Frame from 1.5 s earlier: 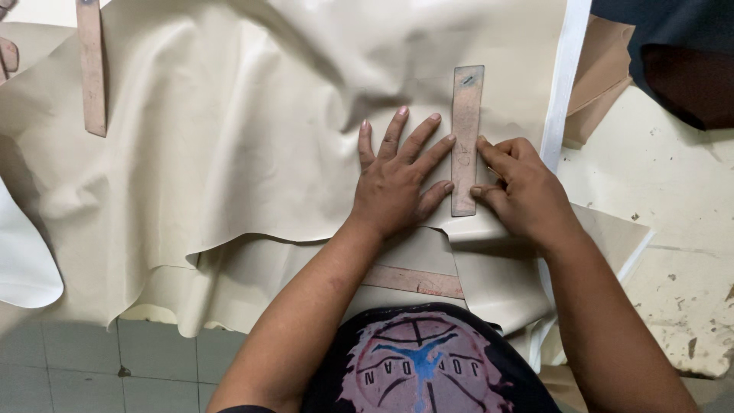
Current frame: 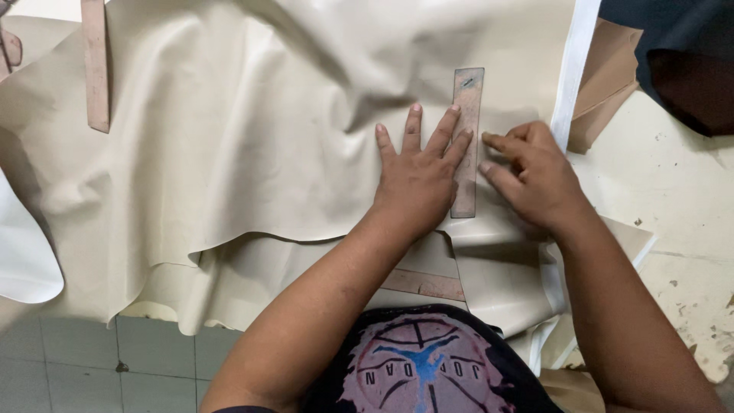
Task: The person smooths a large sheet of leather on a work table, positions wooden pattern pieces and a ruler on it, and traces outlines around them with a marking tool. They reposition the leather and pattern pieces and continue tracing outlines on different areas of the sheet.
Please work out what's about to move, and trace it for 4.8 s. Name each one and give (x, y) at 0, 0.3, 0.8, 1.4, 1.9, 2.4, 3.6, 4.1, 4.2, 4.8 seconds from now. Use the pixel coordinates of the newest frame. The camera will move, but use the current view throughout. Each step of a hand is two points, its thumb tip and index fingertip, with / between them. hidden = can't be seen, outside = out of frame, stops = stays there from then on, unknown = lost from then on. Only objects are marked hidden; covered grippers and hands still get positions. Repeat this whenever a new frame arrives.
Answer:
flat rectangular wooden pattern strip: (467, 143) (466, 143) (460, 145) (460, 143) (459, 140) (460, 141) (612, 129) (533, 304) (523, 299) (497, 259)
thin gold marking tool: hidden (544, 61) (474, 69) (501, 62) (494, 201) (491, 227) hidden hidden hidden hidden
left hand: (450, 185)/(464, 132) (449, 159)/(462, 136) (446, 161)/(457, 131) (442, 166)/(456, 134) (440, 176)/(457, 132) (446, 193)/(461, 131) (479, 150)/(472, 94) (471, 140)/(464, 91) (463, 161)/(467, 133) (461, 333)/(475, 310)
right hand: (482, 168)/(486, 137) (503, 62)/(503, 69) (460, 75)/(461, 70) (482, 64)/(487, 58) (481, 203)/(482, 198) (477, 228)/(474, 221) (586, 200)/(586, 201) (530, 347)/(532, 350) (528, 348)/(529, 340) (509, 309)/(510, 299)

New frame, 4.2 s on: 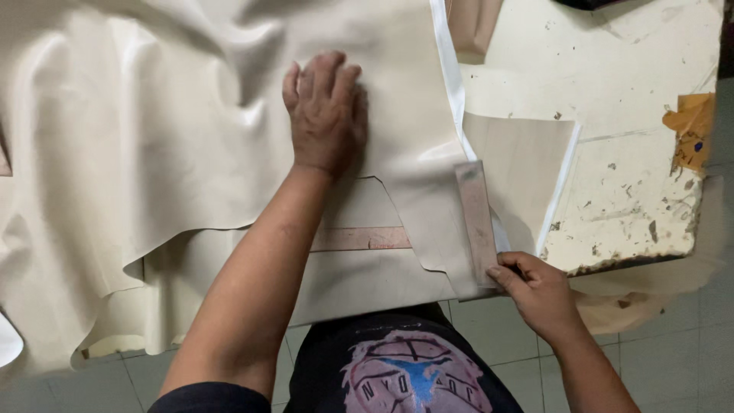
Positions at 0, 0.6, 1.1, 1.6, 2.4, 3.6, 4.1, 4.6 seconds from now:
flat rectangular wooden pattern strip: (477, 224) (435, 189) (430, 197) stops
thin gold marking tool: hidden hidden hidden (466, 239) hidden (430, 155) (419, 140) (442, 137)
left hand: (363, 96)/(356, 67) (418, 270)/(424, 243) (419, 268)/(423, 241) (430, 242)/(432, 203) stops
right hand: (493, 268)/(495, 261) (458, 233)/(460, 224) (449, 243)/(458, 231) (447, 239)/(452, 224) (457, 252)/(454, 231) (416, 157)/(417, 153) (405, 142)/(409, 139) (428, 136)/(434, 133)

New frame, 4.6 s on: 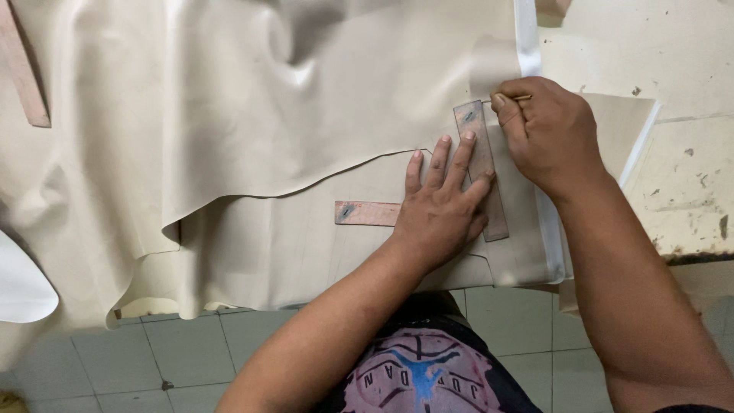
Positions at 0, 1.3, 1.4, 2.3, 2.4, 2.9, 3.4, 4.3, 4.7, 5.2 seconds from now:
flat rectangular wooden pattern strip: (482, 171) (483, 173) (484, 174) (568, 68) (555, 43) (513, 14) (507, 14) (513, 14) (506, 15) (502, 19)
thin gold marking tool: (512, 99) (547, 253) (538, 227) hidden hidden hidden hidden hidden hidden hidden
large beige leather sheet: (270, 84) (270, 84) (270, 84) (270, 84) (270, 84) (270, 84) (265, 81) (258, 76) (245, 80) (234, 81)
left hand: (481, 219)/(488, 176) (484, 226)/(483, 181) (485, 228)/(484, 180) (393, 212)/(385, 186) (385, 210)/(378, 186) (229, 204)/(213, 190) (62, 245)/(50, 239) outside outside (94, 196)/(81, 172)
right hand: (497, 96)/(501, 95) (526, 246)/(521, 245) (528, 233)/(529, 224) (558, 157)/(555, 148) (538, 137)/(536, 130) (517, 96)/(521, 93) stops

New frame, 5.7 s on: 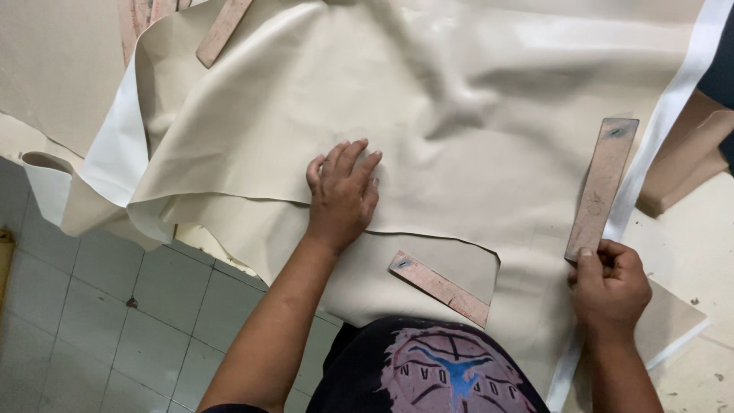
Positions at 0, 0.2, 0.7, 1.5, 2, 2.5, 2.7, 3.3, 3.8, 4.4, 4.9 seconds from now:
flat rectangular wooden pattern strip: (601, 190) (600, 192) (600, 190) (618, 183) (605, 233) (591, 218) (597, 191) (640, 169) (585, 185) stops
thin gold marking tool: hidden hidden hidden hidden (649, 272) (645, 276) (641, 256) (670, 241) (616, 259) (605, 253) (602, 258)
left hand: (372, 185)/(376, 158) (383, 184)/(383, 155) (440, 198)/(439, 167) (461, 200)/(470, 170) (485, 209)/(497, 177) (502, 230)/(518, 197) (496, 229)/(512, 194) (496, 226)/(512, 192) (495, 227)/(509, 194) (552, 250)/(572, 194) (552, 247)/(573, 197)
right hand: (587, 251)/(595, 249) (585, 253)/(593, 251) (586, 251)/(594, 247) (600, 246)/(602, 245) (600, 246)/(602, 246) (597, 249)/(598, 250) (596, 236)/(601, 240) (624, 222)/(627, 229) (579, 243)/(582, 245) (574, 244)/(585, 232) (584, 254)/(589, 234)

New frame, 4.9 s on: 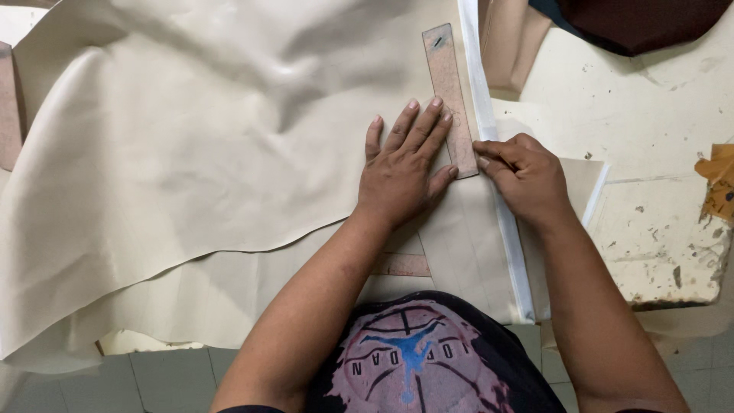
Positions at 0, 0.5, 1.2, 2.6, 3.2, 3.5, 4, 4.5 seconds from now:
thin gold marking tool: (498, 159) (497, 164) (470, 134) (444, 19) (501, 130) (500, 179) (493, 175) (554, 152)
left hand: (453, 172)/(447, 117) (456, 170)/(448, 114) (476, 199)/(472, 181) (443, 141)/(441, 69) (456, 177)/(442, 76) (453, 175)/(443, 79) (453, 136)/(453, 79) (405, 156)/(408, 115)
right hand: (482, 163)/(478, 143) (478, 164)/(477, 145) (459, 138)/(461, 136) (417, 14)/(421, 14) (486, 128)/(485, 128) (502, 182)/(500, 179) (477, 174)/(477, 170) (553, 159)/(541, 146)

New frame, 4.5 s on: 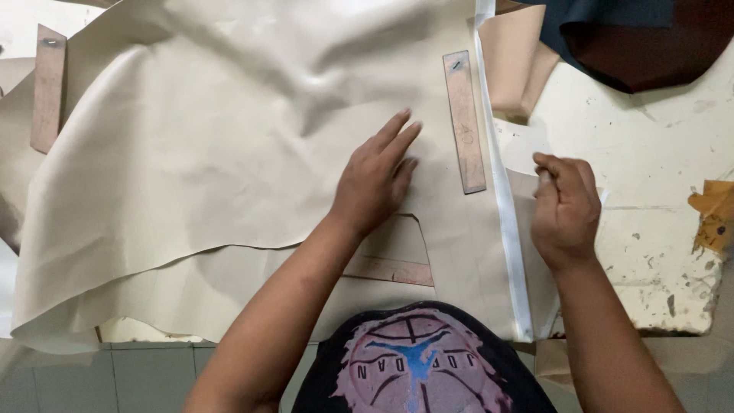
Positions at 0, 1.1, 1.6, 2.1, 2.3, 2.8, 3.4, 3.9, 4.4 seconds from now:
flat rectangular wooden pattern strip: (464, 123) (464, 123) (464, 123) (466, 110) (470, 111) (471, 120) (470, 159) stops
thin gold marking tool: (548, 173) hidden hidden (494, 204) (483, 192) (490, 195) (661, 268) (667, 279) (664, 274)
left hand: (411, 167)/(417, 128) (306, 309)/(285, 282) (307, 301)/(284, 277) (303, 297)/(282, 270) (302, 297)/(281, 271) (302, 298)/(283, 270) (302, 298)/(282, 272) (308, 301)/(288, 276) (307, 301)/(288, 275)
right hand: (547, 179)/(537, 167) (616, 268)/(622, 253) (616, 259)/(617, 246) (472, 200)/(470, 194) (464, 191)/(460, 186) (465, 188)/(462, 187) (664, 246)/(666, 224) (661, 253)/(661, 241) (659, 251)/(659, 240)

